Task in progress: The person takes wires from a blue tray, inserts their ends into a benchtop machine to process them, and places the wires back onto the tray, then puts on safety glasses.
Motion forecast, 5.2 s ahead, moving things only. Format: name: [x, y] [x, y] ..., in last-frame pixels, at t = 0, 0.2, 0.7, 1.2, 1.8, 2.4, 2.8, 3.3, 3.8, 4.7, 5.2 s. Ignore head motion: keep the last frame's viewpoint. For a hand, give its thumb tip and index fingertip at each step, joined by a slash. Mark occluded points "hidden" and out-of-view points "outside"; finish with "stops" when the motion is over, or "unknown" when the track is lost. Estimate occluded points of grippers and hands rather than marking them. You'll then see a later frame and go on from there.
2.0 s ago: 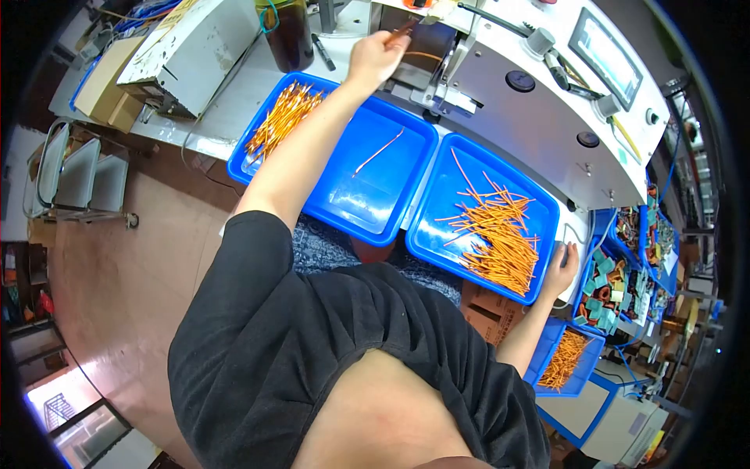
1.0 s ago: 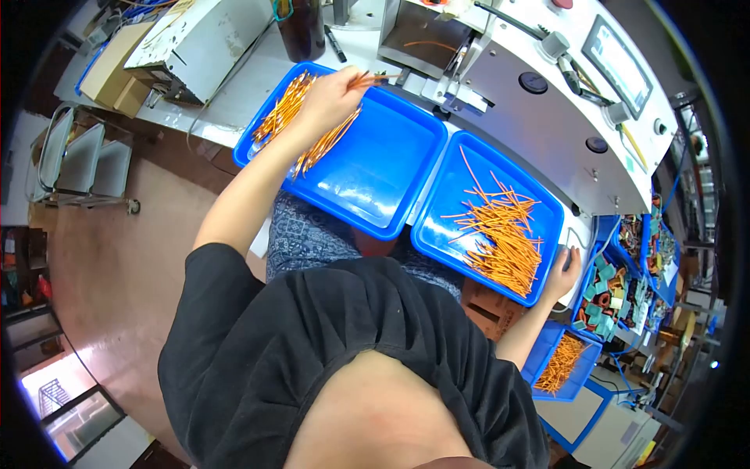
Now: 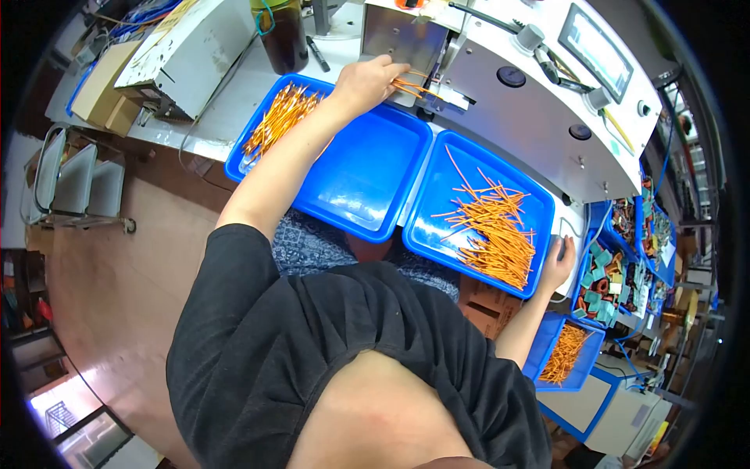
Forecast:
bunch of orange wires: [409, 86] [402, 88] [384, 63] [395, 61] [396, 67] [373, 94] [341, 94] [353, 94] [369, 92] [400, 68] [403, 64]
left hand: [394, 81]/[408, 65] [390, 85]/[397, 73] [407, 69]/[415, 73] [414, 71]/[416, 73] [411, 77]/[405, 83] [368, 109]/[364, 111] [344, 101]/[340, 106] [355, 99]/[348, 106] [371, 97]/[370, 89] [399, 75]/[399, 68] [402, 70]/[405, 62]

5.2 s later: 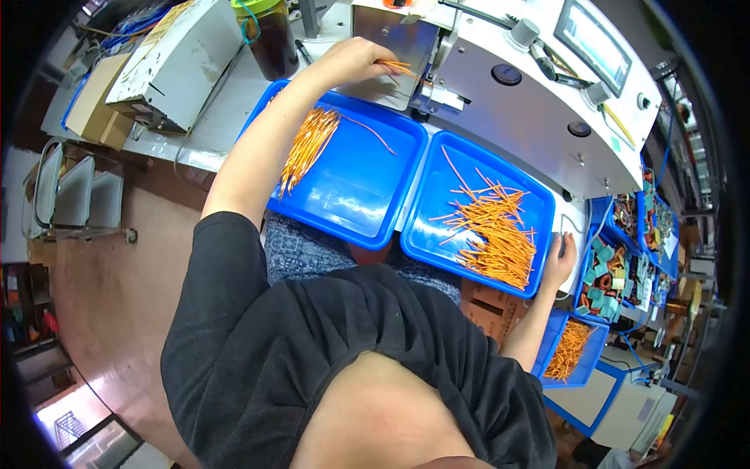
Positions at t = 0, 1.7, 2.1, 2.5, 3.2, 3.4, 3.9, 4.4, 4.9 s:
bunch of orange wires: [394, 66] [385, 154] [398, 201] [401, 86] [382, 71] [382, 69] [386, 66] [386, 66] [369, 99]
left hand: [393, 71]/[396, 63] [391, 146]/[407, 154] [401, 211]/[404, 216] [393, 93]/[387, 87] [399, 75]/[410, 78] [402, 73]/[409, 75] [406, 70]/[412, 72] [407, 67]/[412, 70] [367, 116]/[376, 117]

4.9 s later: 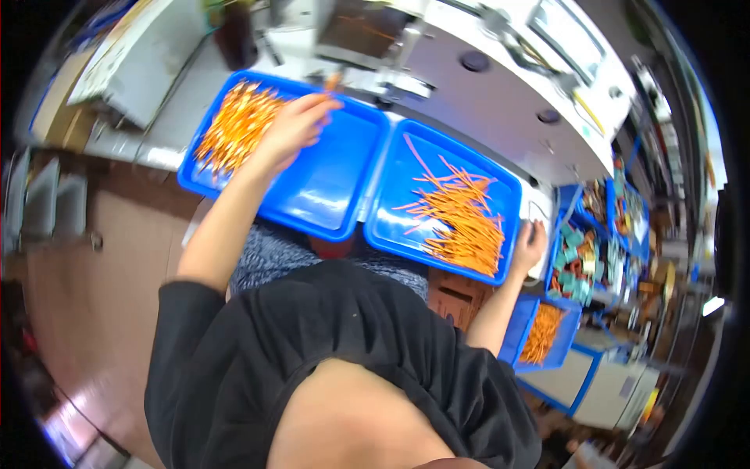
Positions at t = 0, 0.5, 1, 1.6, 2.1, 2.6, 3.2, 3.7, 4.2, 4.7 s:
bunch of orange wires: [330, 87] [255, 101] [254, 135] [261, 130] [347, 44] [368, 41] [352, 28] [300, 33] [348, 38] [364, 52]
left hand: [329, 104]/[338, 105] [261, 117]/[264, 96] [269, 136]/[269, 129] [282, 124]/[270, 127] [341, 57]/[332, 52] [373, 58]/[357, 56] [349, 37]/[343, 40] [310, 40]/[317, 49] [352, 44]/[347, 43] [353, 54]/[364, 36]

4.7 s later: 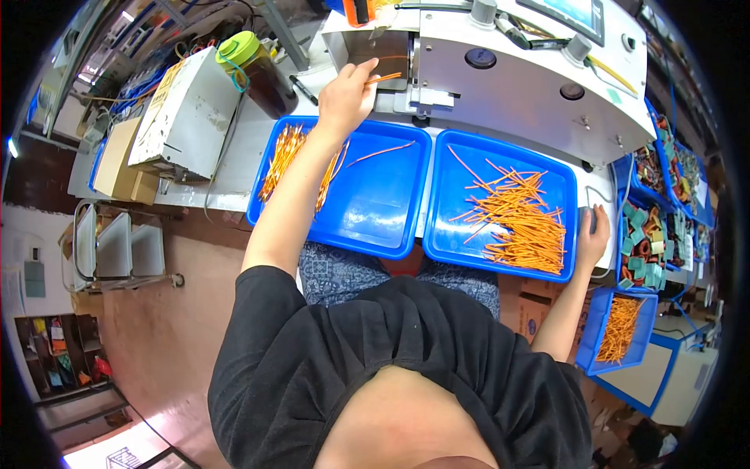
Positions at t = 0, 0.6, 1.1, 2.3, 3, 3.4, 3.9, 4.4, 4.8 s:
bunch of orange wires: [382, 79] [392, 98] [350, 87] [363, 77] [322, 131] [321, 130] [326, 126] [367, 82] [387, 81]
left hand: [373, 82]/[375, 63] [384, 93]/[385, 79] [359, 86]/[365, 91] [381, 79]/[383, 86] [318, 147]/[319, 133] [311, 148]/[312, 137] [321, 134]/[321, 141] [361, 88]/[351, 89] [382, 87]/[373, 88]

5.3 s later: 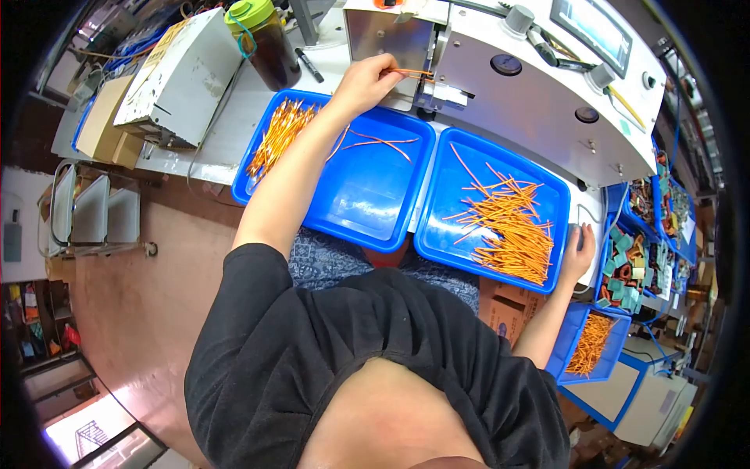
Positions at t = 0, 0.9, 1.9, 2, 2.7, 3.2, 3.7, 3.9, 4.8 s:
bunch of orange wires: [407, 72] [385, 165] [407, 66] [409, 70] [392, 98] [371, 71] [369, 76] [379, 73] [331, 136]
single orange wire: [384, 143] [367, 185] [338, 179] stops
left hand: [404, 74]/[395, 73] [381, 162]/[371, 159] [399, 63]/[403, 48] [400, 66]/[403, 50] [386, 87]/[384, 84] [399, 68]/[407, 71] [403, 71]/[408, 75] [406, 76]/[400, 82] [321, 143]/[320, 138]

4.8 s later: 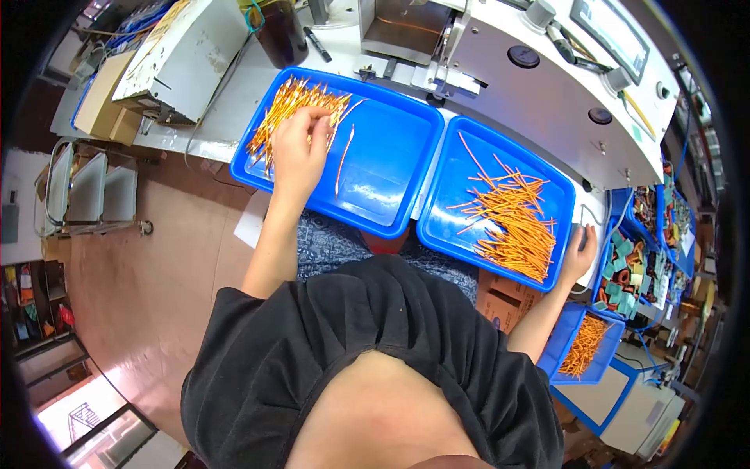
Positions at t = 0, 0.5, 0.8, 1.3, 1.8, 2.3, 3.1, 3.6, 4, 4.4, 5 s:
bunch of orange wires: [337, 115] [341, 120] [348, 116] [398, 72] [426, 62] [427, 61] hidden hidden hidden hidden hidden
single orange wire: [343, 158] [343, 158] [343, 158] [343, 158] [343, 158] [343, 158] [340, 188] hidden hidden hidden hidden
left hand: [326, 121]/[326, 117] [333, 128]/[333, 121] [336, 125]/[338, 119] [379, 72]/[383, 66] [412, 63]/[420, 58] [412, 61]/[420, 59] [350, 154]/[363, 137] [386, 105]/[389, 91] [412, 58]/[420, 32] [407, 56]/[417, 40] [391, 72]/[389, 66]

